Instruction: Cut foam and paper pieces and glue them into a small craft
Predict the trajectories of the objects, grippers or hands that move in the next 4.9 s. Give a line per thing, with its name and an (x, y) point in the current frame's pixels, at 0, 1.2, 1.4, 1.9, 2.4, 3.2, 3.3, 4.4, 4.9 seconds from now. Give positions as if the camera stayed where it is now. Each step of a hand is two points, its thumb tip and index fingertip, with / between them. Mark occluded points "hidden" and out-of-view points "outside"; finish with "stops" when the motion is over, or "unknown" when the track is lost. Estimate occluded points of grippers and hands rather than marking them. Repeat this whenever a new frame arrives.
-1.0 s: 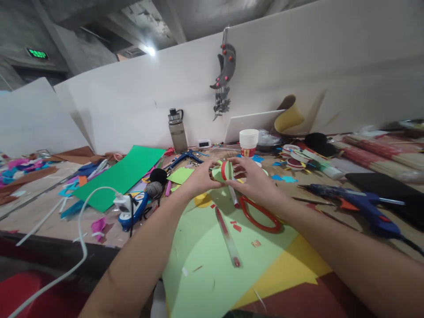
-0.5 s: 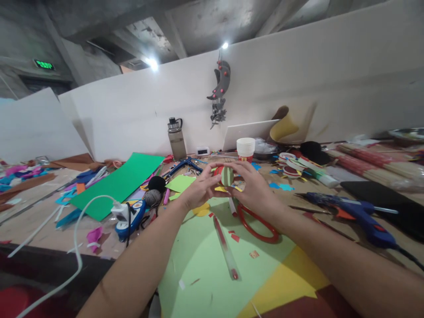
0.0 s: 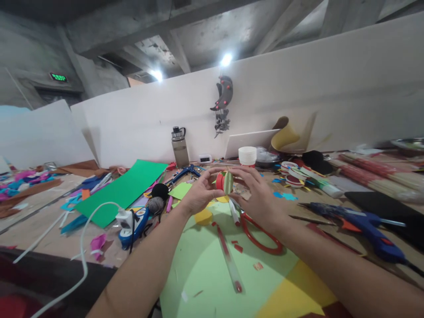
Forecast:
red-rimmed round craft piece with green face: (223, 182) (223, 184) (221, 181) (209, 172) (223, 181) (224, 182) (221, 181) (222, 186) (224, 191)
left hand: (227, 193)/(224, 170) (229, 201)/(224, 171) (228, 194)/(225, 171) (200, 165)/(214, 169) (216, 177)/(227, 175) (216, 178)/(227, 176) (217, 179)/(224, 174) (227, 201)/(228, 171) (218, 187)/(221, 178)
right hand: (231, 190)/(226, 171) (231, 190)/(225, 170) (227, 192)/(224, 169) (231, 184)/(227, 167) (226, 194)/(220, 175) (227, 191)/(218, 176) (226, 193)/(217, 175) (233, 192)/(220, 175) (223, 203)/(221, 182)

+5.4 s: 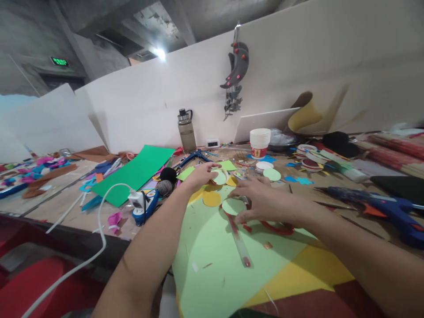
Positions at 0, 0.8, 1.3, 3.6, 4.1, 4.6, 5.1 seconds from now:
small light green disc: (219, 177) (214, 160) (216, 183) hidden (214, 181) stops
yellow paper circle: (211, 199) (209, 198) (235, 177) hidden hidden hidden (232, 187)
left hand: (220, 175)/(223, 166) (213, 158)/(211, 153) (221, 177)/(221, 177) (250, 157)/(239, 177) (216, 152)/(215, 164) (236, 167)/(230, 173) (227, 158)/(225, 172)
right hand: (233, 220)/(229, 199) (214, 208)/(213, 195) (240, 173)/(240, 174) (230, 178)/(223, 186) (230, 176)/(232, 187) (227, 178)/(220, 165) (239, 166)/(231, 151)

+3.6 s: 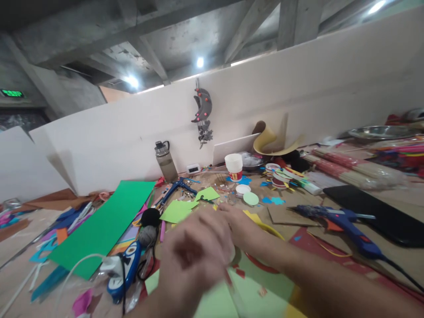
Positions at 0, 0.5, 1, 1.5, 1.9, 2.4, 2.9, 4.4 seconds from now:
lime green paper scrap: (178, 211) (178, 211) (178, 211) (178, 211) (178, 211) (178, 211) (188, 212) (216, 195)
left hand: (229, 240)/(224, 253) (199, 193)/(200, 204) (220, 209)/(216, 213) (210, 201)/(211, 213) (242, 236)/(248, 214) (225, 215)/(224, 234) (183, 208)/(178, 200) (209, 200)/(205, 200)
right hand: (217, 217)/(212, 227) (216, 217)/(220, 228) (214, 222)/(205, 207) (223, 211)/(213, 194) (230, 196)/(226, 181) (278, 159)/(276, 163) (237, 183)/(238, 188) (223, 199)/(226, 201)

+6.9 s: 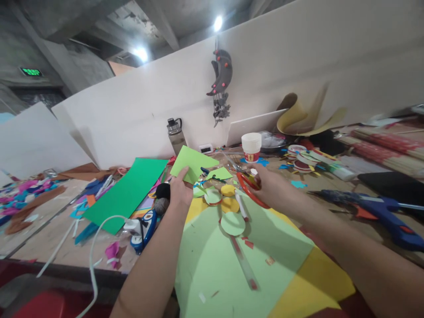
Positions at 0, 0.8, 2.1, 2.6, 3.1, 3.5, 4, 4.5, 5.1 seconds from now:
scissors with red and yellow handles: (246, 180) (249, 181) (243, 194) (243, 194) (243, 194) (243, 194) (243, 194) (242, 194) (249, 185)
right hand: (249, 188)/(245, 171) (238, 184)/(234, 175) (236, 194)/(229, 190) (235, 194)/(230, 191) (236, 195)/(229, 190) (236, 195)/(228, 189) (235, 194)/(229, 189) (235, 195)/(230, 190) (238, 189)/(232, 179)

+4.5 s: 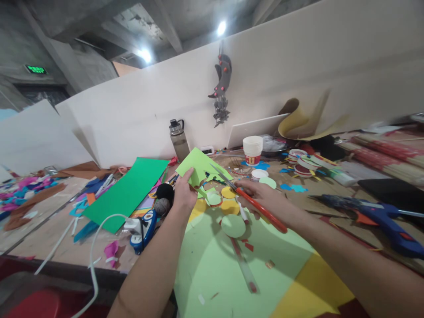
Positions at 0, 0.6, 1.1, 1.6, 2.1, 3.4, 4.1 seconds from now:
scissors with red and yellow handles: (244, 196) (251, 187) (251, 183) (242, 195) (242, 194) (244, 190) (245, 189)
lime green paper scrap: (198, 166) (189, 164) (195, 165) (186, 165) (186, 165) (187, 162) (201, 166)
left hand: (194, 168)/(189, 163) (182, 166)/(180, 165) (188, 167)/(185, 165) (180, 167)/(177, 167) (181, 168)/(178, 167) (184, 168)/(181, 164) (198, 170)/(192, 162)
right hand: (236, 196)/(231, 192) (239, 191)/(233, 181) (241, 188)/(237, 178) (230, 194)/(229, 192) (228, 197)/(228, 195) (230, 190)/(232, 189) (232, 190)/(230, 185)

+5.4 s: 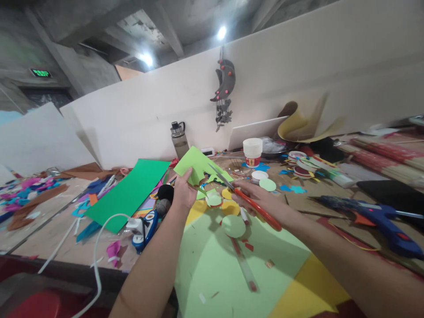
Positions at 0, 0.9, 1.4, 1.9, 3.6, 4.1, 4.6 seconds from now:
lime green paper scrap: (197, 166) (198, 166) (197, 166) (200, 168) (207, 172) (210, 175) (210, 177)
left hand: (193, 167)/(189, 161) (194, 167)/(190, 161) (194, 166)/(190, 160) (198, 169)/(194, 161) (206, 173)/(203, 165) (211, 174)/(210, 170) (213, 175)/(211, 173)
right hand: (230, 197)/(229, 192) (229, 196)/(224, 191) (228, 196)/(224, 191) (228, 197)/(228, 195) (226, 196)/(228, 203) (226, 197)/(234, 201) unknown

